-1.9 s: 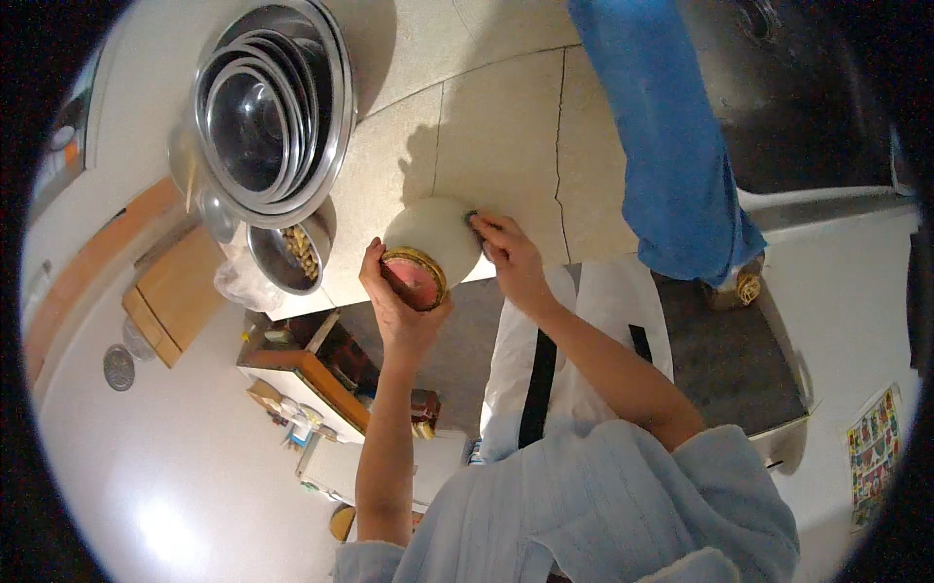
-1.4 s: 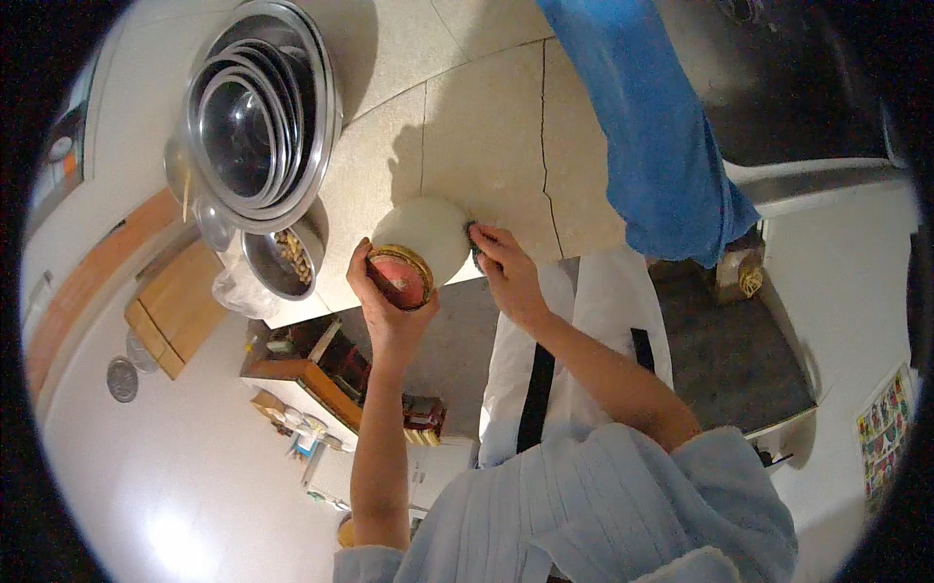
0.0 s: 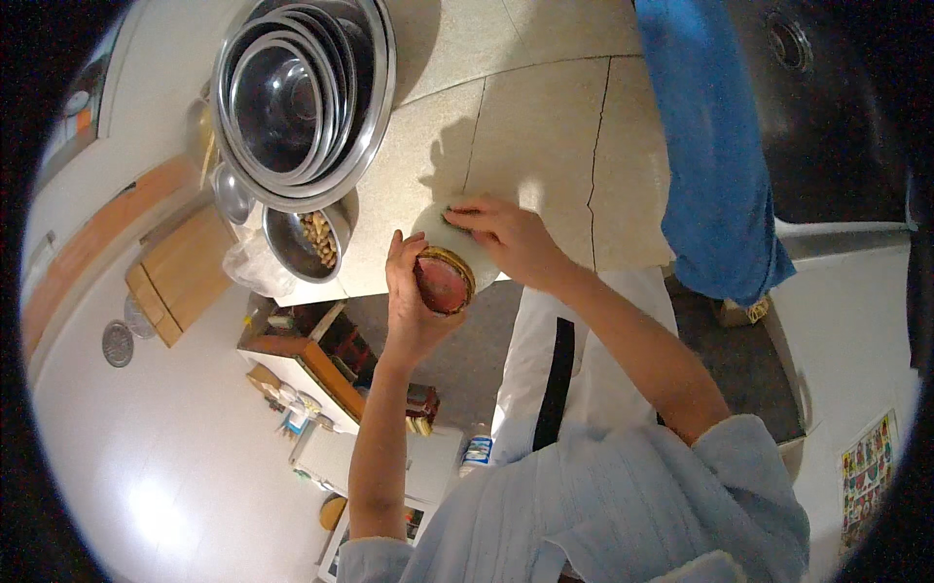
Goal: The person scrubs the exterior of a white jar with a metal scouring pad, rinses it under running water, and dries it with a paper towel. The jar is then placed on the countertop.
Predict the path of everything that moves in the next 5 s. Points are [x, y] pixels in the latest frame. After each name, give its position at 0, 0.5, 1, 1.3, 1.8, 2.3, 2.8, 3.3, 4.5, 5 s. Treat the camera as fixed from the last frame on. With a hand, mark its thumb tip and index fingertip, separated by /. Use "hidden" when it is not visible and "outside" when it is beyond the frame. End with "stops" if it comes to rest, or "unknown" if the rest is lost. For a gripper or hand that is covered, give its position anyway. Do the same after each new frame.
white jar with red and gold lid: [454, 258] [453, 256] [459, 265] [445, 258] [446, 270] [444, 271] [447, 261] [412, 249] [434, 291] [447, 292]
metal scouring pad: [451, 217] [450, 232] [454, 239] [457, 243] [424, 237] [475, 209] [486, 219] [492, 205] [482, 284] [540, 280]
left hand: [460, 301]/[423, 238] [454, 297]/[411, 229] [449, 297]/[409, 224] [451, 300]/[387, 243] [465, 291]/[396, 263] [454, 311]/[408, 263] [464, 301]/[399, 257] [355, 289]/[356, 260] [382, 349]/[380, 296] [384, 367]/[386, 305]
right hand: [483, 235]/[457, 218] [480, 255]/[447, 245] [440, 237]/[428, 244] [486, 252]/[454, 246] [436, 246]/[416, 241] [472, 216]/[452, 209] [481, 223]/[470, 202] [489, 207]/[482, 181] [516, 286]/[489, 267] [558, 289]/[538, 265]

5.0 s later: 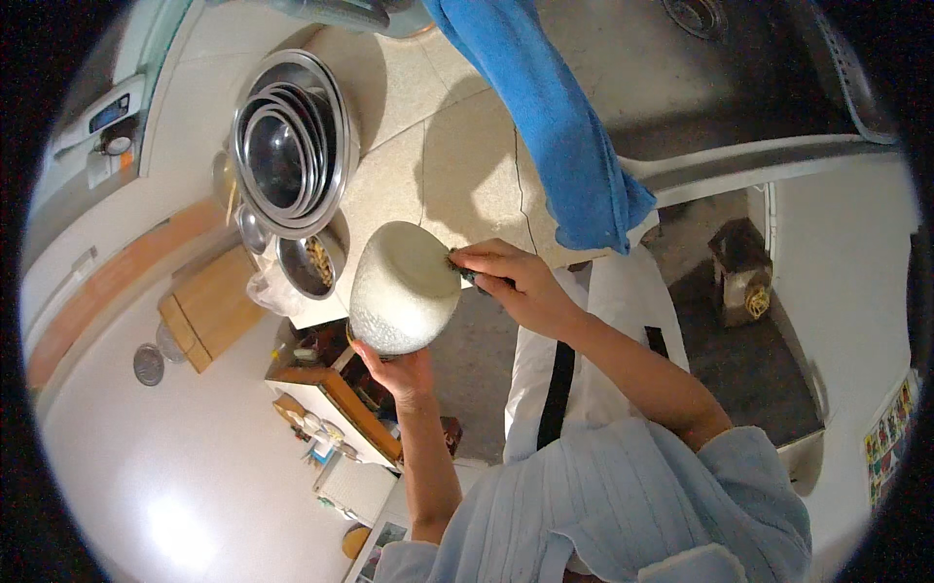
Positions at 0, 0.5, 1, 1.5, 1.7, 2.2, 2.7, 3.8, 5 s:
white jar with red and gold lid: [403, 290] [403, 284] [401, 280] [419, 287] [415, 304] [580, 158] hidden hidden hidden
metal scouring pad: [466, 270] [454, 265] [463, 288] [527, 291] [540, 294] [482, 187] stops
left hand: [349, 344]/[359, 304] [355, 339]/[363, 298] [351, 334]/[364, 292] [389, 331]/[357, 299] [391, 344]/[346, 302] [583, 227]/[390, 114] unknown
right hand: [475, 273]/[453, 254] [480, 286]/[454, 261] [481, 301]/[455, 277] [487, 241]/[481, 203] [526, 299]/[514, 264] unknown

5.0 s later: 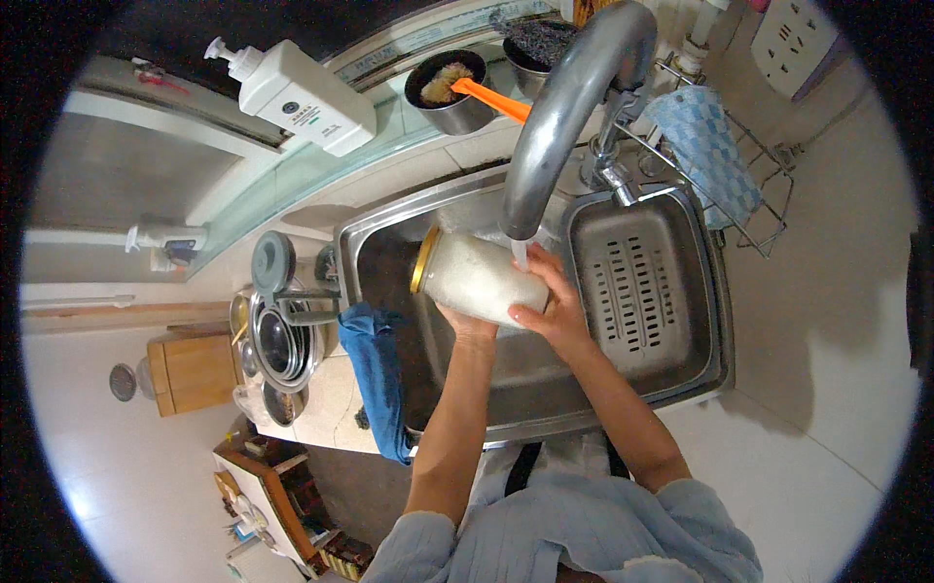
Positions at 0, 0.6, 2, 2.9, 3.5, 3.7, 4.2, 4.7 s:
white jar with red and gold lid: [480, 277] [497, 291] [463, 299] [511, 252] [601, 262] [605, 272] [605, 268] [594, 263]
left hand: [427, 275]/[454, 245] [451, 281]/[466, 248] [416, 286]/[441, 253] [454, 236]/[480, 225] [592, 238]/[569, 222] [570, 231]/[584, 232] [611, 293]/[562, 230] [589, 267]/[563, 228]
right hand: [507, 316]/[519, 255] [537, 282]/[540, 247] [495, 267]/[493, 248] [533, 263]/[569, 237] [621, 301]/[634, 271] [621, 317]/[633, 286] [608, 322]/[623, 284] [588, 315]/[620, 276]

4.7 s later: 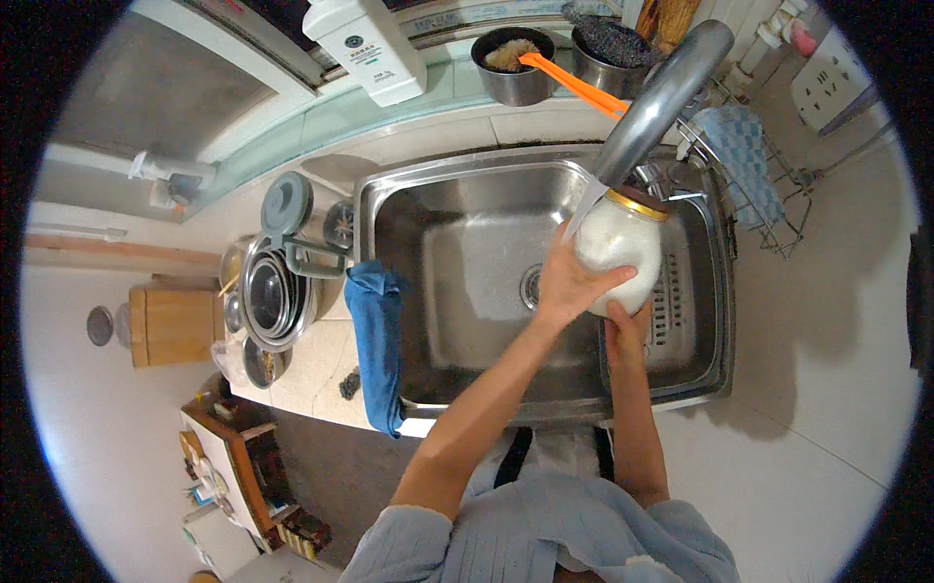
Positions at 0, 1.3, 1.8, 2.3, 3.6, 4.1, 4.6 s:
white jar with red and gold lid: [619, 252] [639, 258] [615, 318] [534, 328] [556, 302] [547, 298] [525, 283]
left hand: [619, 253]/[596, 213] [583, 245]/[599, 246] [559, 297]/[606, 300] [500, 292]/[542, 284] [525, 268]/[559, 254] [519, 262]/[556, 249] [519, 265]/[534, 251]
right hand: [605, 302]/[636, 272] [621, 307]/[646, 279] [604, 373]/[633, 306] [563, 336]/[555, 289] [676, 193]/[693, 183] [558, 255]/[542, 248] [546, 251]/[537, 236]

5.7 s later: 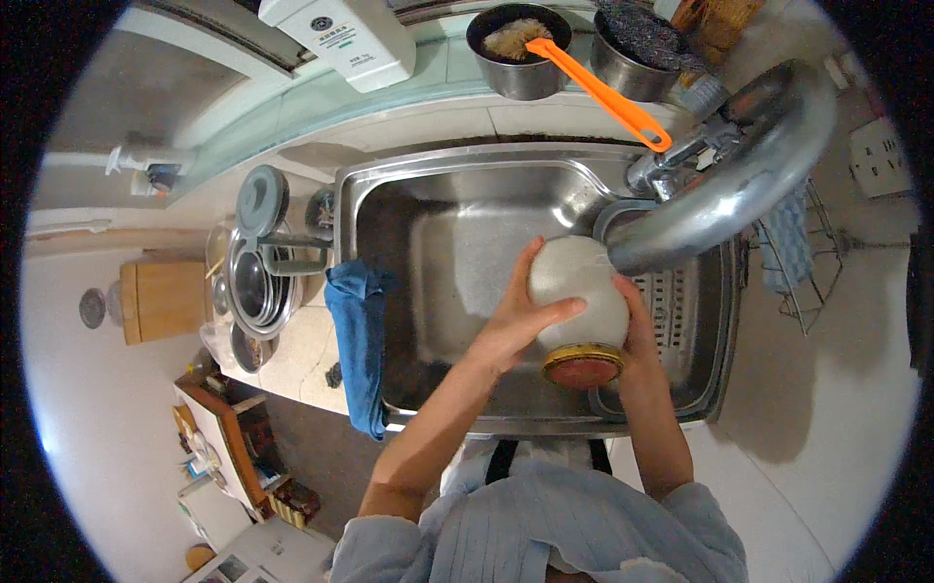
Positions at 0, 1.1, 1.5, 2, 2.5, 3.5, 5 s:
white jar with red and gold lid: [579, 305] [580, 293] [580, 294] [577, 286] [577, 288] [565, 292] [572, 287]
left hand: [583, 300]/[542, 245] [569, 305]/[540, 246] [566, 305]/[538, 247] [582, 295]/[540, 236] [575, 273]/[544, 245] [533, 255]/[556, 269] [543, 259]/[560, 260]
right hand: [618, 277]/[591, 273] [612, 258]/[606, 247] [609, 259]/[613, 243] [603, 252]/[609, 238] [602, 256]/[612, 242] [581, 314]/[603, 228] [569, 264]/[586, 215]

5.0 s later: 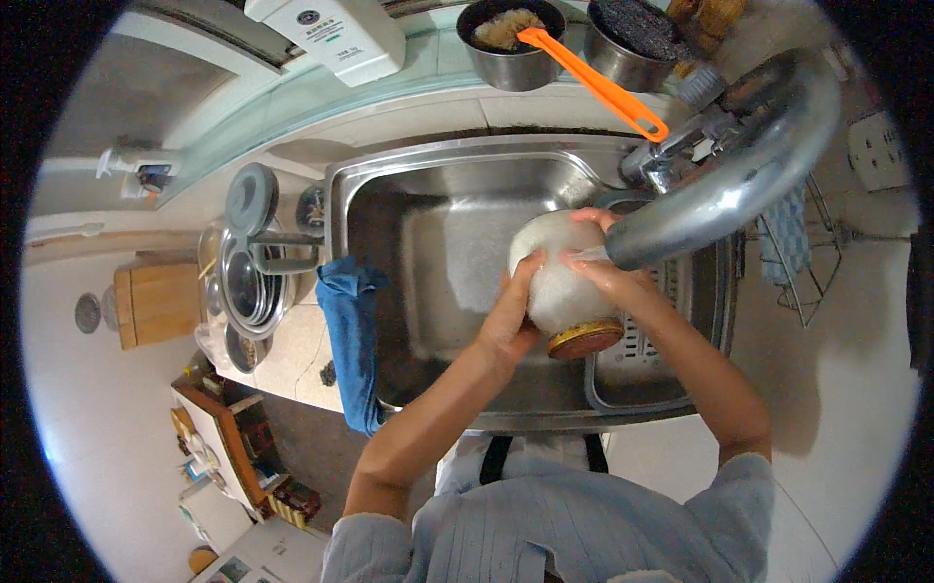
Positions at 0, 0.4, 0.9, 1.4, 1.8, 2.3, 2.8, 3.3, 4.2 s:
white jar with red and gold lid: [566, 280] [579, 284] [580, 285] [579, 283] [557, 291] [497, 297] [512, 299] [493, 272] [587, 242]
left hand: [536, 252]/[554, 253] [552, 256]/[544, 249] [572, 301]/[527, 251] [557, 229]/[544, 229] [513, 245]/[544, 246] [449, 274]/[494, 266] [484, 336]/[471, 286] [522, 317]/[490, 277] [587, 227]/[557, 193]
right hand: [563, 257]/[579, 207] [611, 239]/[590, 228] [616, 241]/[588, 241] [617, 253]/[602, 242] [585, 239]/[564, 236] [514, 227]/[504, 236] [509, 228]/[502, 240] [524, 217]/[509, 223] [613, 260]/[614, 212]

